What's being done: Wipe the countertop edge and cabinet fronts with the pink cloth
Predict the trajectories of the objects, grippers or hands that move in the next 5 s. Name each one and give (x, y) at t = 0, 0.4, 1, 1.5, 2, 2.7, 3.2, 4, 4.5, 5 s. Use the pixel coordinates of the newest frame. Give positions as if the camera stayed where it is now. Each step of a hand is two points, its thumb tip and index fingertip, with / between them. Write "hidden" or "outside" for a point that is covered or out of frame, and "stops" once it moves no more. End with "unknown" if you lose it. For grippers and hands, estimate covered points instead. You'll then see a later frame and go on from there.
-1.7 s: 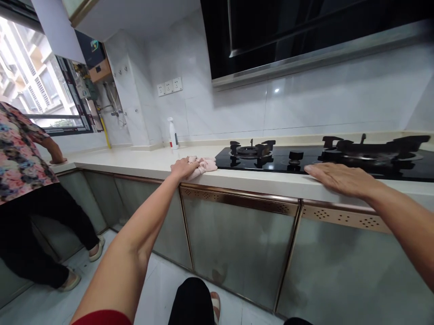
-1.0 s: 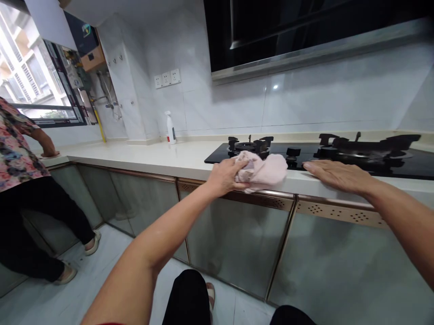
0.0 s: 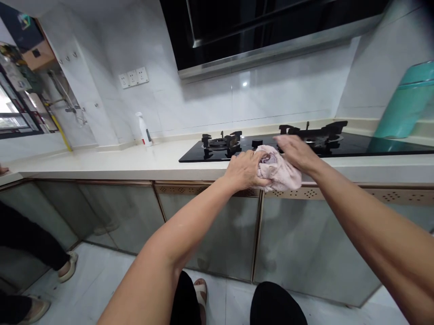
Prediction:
pink cloth: (277, 171) (257, 171) (245, 160) (275, 157) (297, 154) (334, 151) (270, 163) (291, 165) (308, 174) hidden
left hand: (270, 182)/(264, 155) (250, 179)/(242, 153) (214, 155)/(215, 159) (214, 158)/(215, 158) (215, 152)/(216, 156) (219, 153)/(215, 155) stops
right hand: (278, 137)/(271, 142) (245, 164)/(244, 150) (230, 148)/(232, 147) (263, 144)/(263, 147) unknown

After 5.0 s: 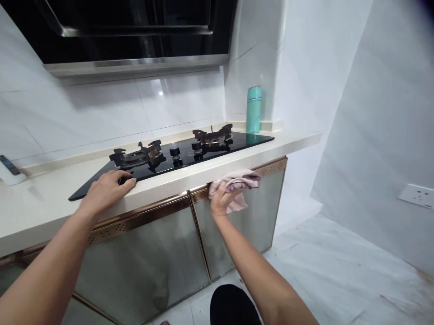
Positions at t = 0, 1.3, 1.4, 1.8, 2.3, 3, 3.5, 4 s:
pink cloth: hidden hidden hidden (206, 209) (236, 214) (219, 165) (163, 187) (153, 182)
left hand: (134, 179)/(131, 177) (135, 178)/(131, 176) (135, 178)/(131, 176) (136, 177)/(131, 176) (133, 177)/(130, 178) (132, 178)/(132, 180) (117, 166)/(128, 172) (134, 179)/(135, 163)

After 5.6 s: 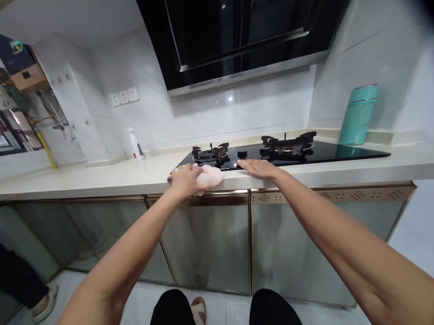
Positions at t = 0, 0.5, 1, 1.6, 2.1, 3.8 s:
pink cloth: (202, 177) (219, 177) (165, 182) (244, 177) (170, 183) (223, 173)
left hand: (213, 184)/(203, 171) (217, 187)/(215, 172) (170, 188)/(165, 176) (244, 192)/(242, 172) (169, 194)/(167, 176) (196, 169)/(196, 169)
right hand: (237, 162)/(236, 166) (240, 160)/(237, 166) (237, 163)/(237, 167) (242, 156)/(242, 169) (240, 161)/(238, 168) (201, 171)/(204, 167)

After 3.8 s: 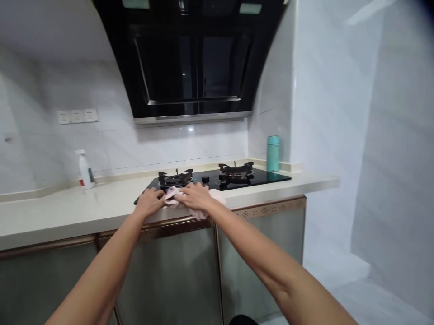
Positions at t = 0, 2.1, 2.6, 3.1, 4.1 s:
pink cloth: (192, 200) (250, 182) (189, 195) (199, 195) (218, 194)
right hand: (172, 199)/(173, 195) (249, 180)/(248, 184) (182, 199)/(185, 193) unknown

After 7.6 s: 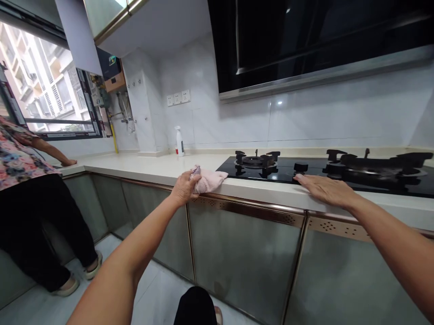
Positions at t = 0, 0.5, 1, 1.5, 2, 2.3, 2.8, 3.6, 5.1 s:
pink cloth: (205, 181) (254, 185) (246, 188) (189, 177) (298, 191) (302, 190) (273, 186) (415, 194) (396, 197)
left hand: (197, 195)/(201, 178) (247, 204)/(249, 183) (229, 200)/(237, 186) (185, 191)/(185, 174) (299, 209)/(299, 181) (305, 206)/(298, 169) (245, 166)/(242, 171) (246, 173)/(241, 176) (249, 169)/(244, 173)

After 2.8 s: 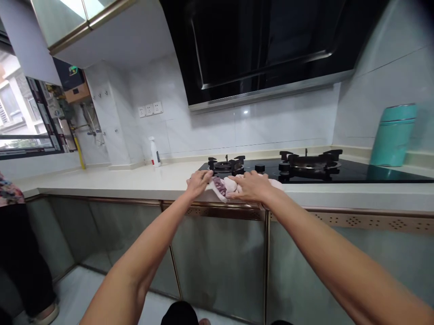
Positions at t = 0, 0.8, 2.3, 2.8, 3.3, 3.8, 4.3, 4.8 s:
pink cloth: (239, 190) (334, 184) (320, 188) (303, 196) (276, 215) (257, 229) (273, 220) (210, 226)
right hand: (226, 195)/(229, 179) (311, 175)/(324, 172) (290, 191)/(305, 181) (288, 211)/(294, 196) unknown

